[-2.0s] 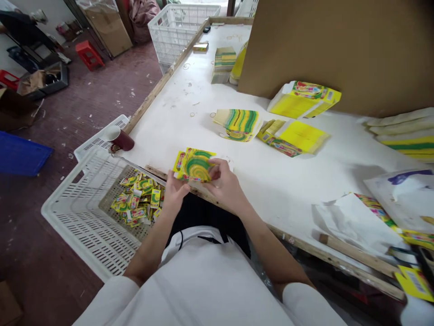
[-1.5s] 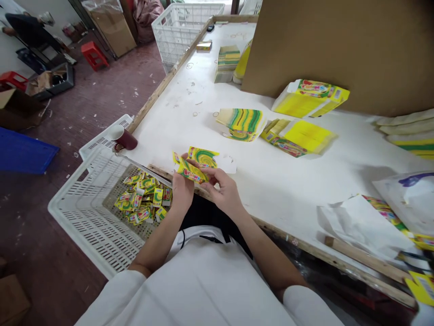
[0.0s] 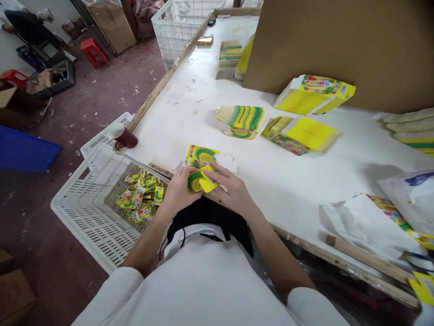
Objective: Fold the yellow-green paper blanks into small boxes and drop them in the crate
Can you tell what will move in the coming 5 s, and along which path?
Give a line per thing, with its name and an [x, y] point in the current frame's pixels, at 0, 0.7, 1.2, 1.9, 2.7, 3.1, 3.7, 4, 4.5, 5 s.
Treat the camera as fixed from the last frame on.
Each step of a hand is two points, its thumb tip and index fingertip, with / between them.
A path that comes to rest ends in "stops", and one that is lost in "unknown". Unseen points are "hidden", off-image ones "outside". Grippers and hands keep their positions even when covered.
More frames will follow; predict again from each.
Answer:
yellow-green paper box blank: [202, 179] [152, 178] hidden hidden hidden hidden hidden hidden hidden hidden
yellow-green paper box blank: [203, 156] [205, 158] [185, 174] [194, 176] [206, 186] [203, 180] [170, 178] [155, 189] hidden hidden
yellow-green paper box blank: hidden hidden [205, 157] [205, 157] [205, 157] [205, 157] [205, 157] [203, 159] [184, 174] [184, 176]
left hand: [200, 189]/[198, 171] [160, 188]/[148, 171] [182, 173]/[192, 162] [181, 166]/[183, 163] [208, 194]/[209, 177] [202, 189]/[199, 171] [170, 189]/[164, 174] [166, 188]/[156, 175] [166, 160]/[185, 157] [167, 169]/[182, 165]
right hand: [210, 185]/[200, 173] [208, 172]/[211, 154] [196, 193]/[199, 168] [205, 178]/[199, 179] [210, 179]/[202, 159] [211, 183]/[203, 168] [202, 177]/[207, 154] [213, 169]/[212, 155] [188, 199]/[194, 173] [195, 186]/[187, 179]

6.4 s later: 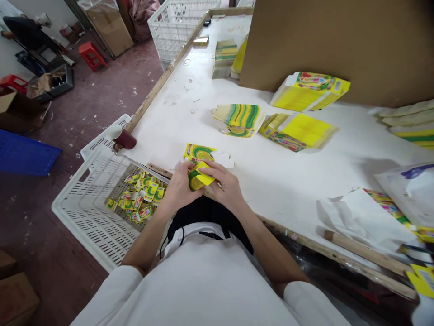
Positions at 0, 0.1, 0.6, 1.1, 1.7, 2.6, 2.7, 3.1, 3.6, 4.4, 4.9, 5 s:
yellow-green paper box blank: [200, 176] [197, 178] [188, 177] hidden hidden hidden hidden hidden hidden hidden hidden hidden
yellow-green paper box blank: [201, 154] [201, 154] [201, 154] [197, 159] [196, 173] [205, 185] [203, 184] [196, 177] [162, 173] hidden hidden hidden
yellow-green paper box blank: hidden hidden hidden hidden [203, 153] [203, 153] [203, 153] [203, 153] [203, 153] [181, 170] [191, 175] [195, 178]
left hand: [202, 187]/[195, 166] [198, 188]/[194, 170] [186, 187]/[181, 169] [184, 184]/[175, 166] [183, 169]/[187, 168] [207, 193]/[208, 174] [206, 192]/[204, 168] [201, 187]/[195, 169] [169, 182]/[159, 168] [171, 166]/[182, 161] [193, 191]/[181, 152] [202, 193]/[195, 161]
right hand: [206, 179]/[195, 171] [204, 184]/[195, 174] [197, 179]/[194, 161] [205, 173]/[206, 156] [199, 178]/[197, 173] [208, 178]/[201, 158] [203, 184]/[201, 159] [203, 187]/[196, 171] [201, 173]/[204, 150] [191, 187]/[192, 172] [211, 175]/[201, 175] [206, 179]/[202, 170]

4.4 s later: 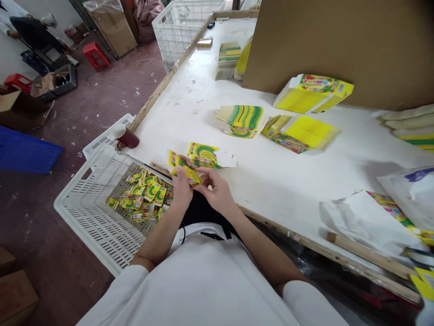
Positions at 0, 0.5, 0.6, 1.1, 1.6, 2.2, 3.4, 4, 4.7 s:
yellow-green paper box blank: [186, 168] [195, 174] [199, 177] [209, 181] [205, 177] [167, 172] hidden hidden hidden
yellow-green paper box blank: [206, 154] [206, 154] [206, 154] [206, 154] [206, 154] [206, 154] [193, 164] [206, 173] [205, 173]
left hand: [176, 164]/[186, 160] [197, 189]/[185, 151] [206, 192]/[199, 160] [214, 191]/[209, 170] [205, 187]/[200, 168] [173, 183]/[162, 164] [183, 165]/[192, 157] [213, 189]/[206, 163] [208, 183]/[204, 163]
right hand: [195, 185]/[195, 171] [214, 174]/[205, 174] [210, 178]/[206, 169] [212, 173]/[205, 158] [212, 180]/[205, 165] [206, 169]/[212, 148] [198, 181]/[199, 171] [213, 179]/[223, 154] [214, 177]/[209, 161]

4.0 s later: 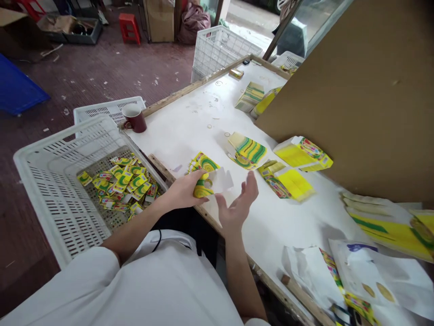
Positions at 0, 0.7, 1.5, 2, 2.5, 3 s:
yellow-green paper box blank: [207, 184] [207, 183] [177, 176] hidden hidden hidden
yellow-green paper box blank: [205, 164] [205, 164] [205, 164] [198, 172] [204, 170] [196, 196]
left hand: [207, 201]/[209, 174] [203, 194]/[207, 174] [173, 186]/[176, 169] [202, 183]/[202, 170] [200, 176]/[201, 170] [203, 207]/[209, 176]
right hand: [213, 192]/[232, 174] [213, 190]/[213, 174] [201, 185]/[210, 167] [202, 190]/[211, 174] [204, 189]/[204, 181] [210, 196]/[209, 186]

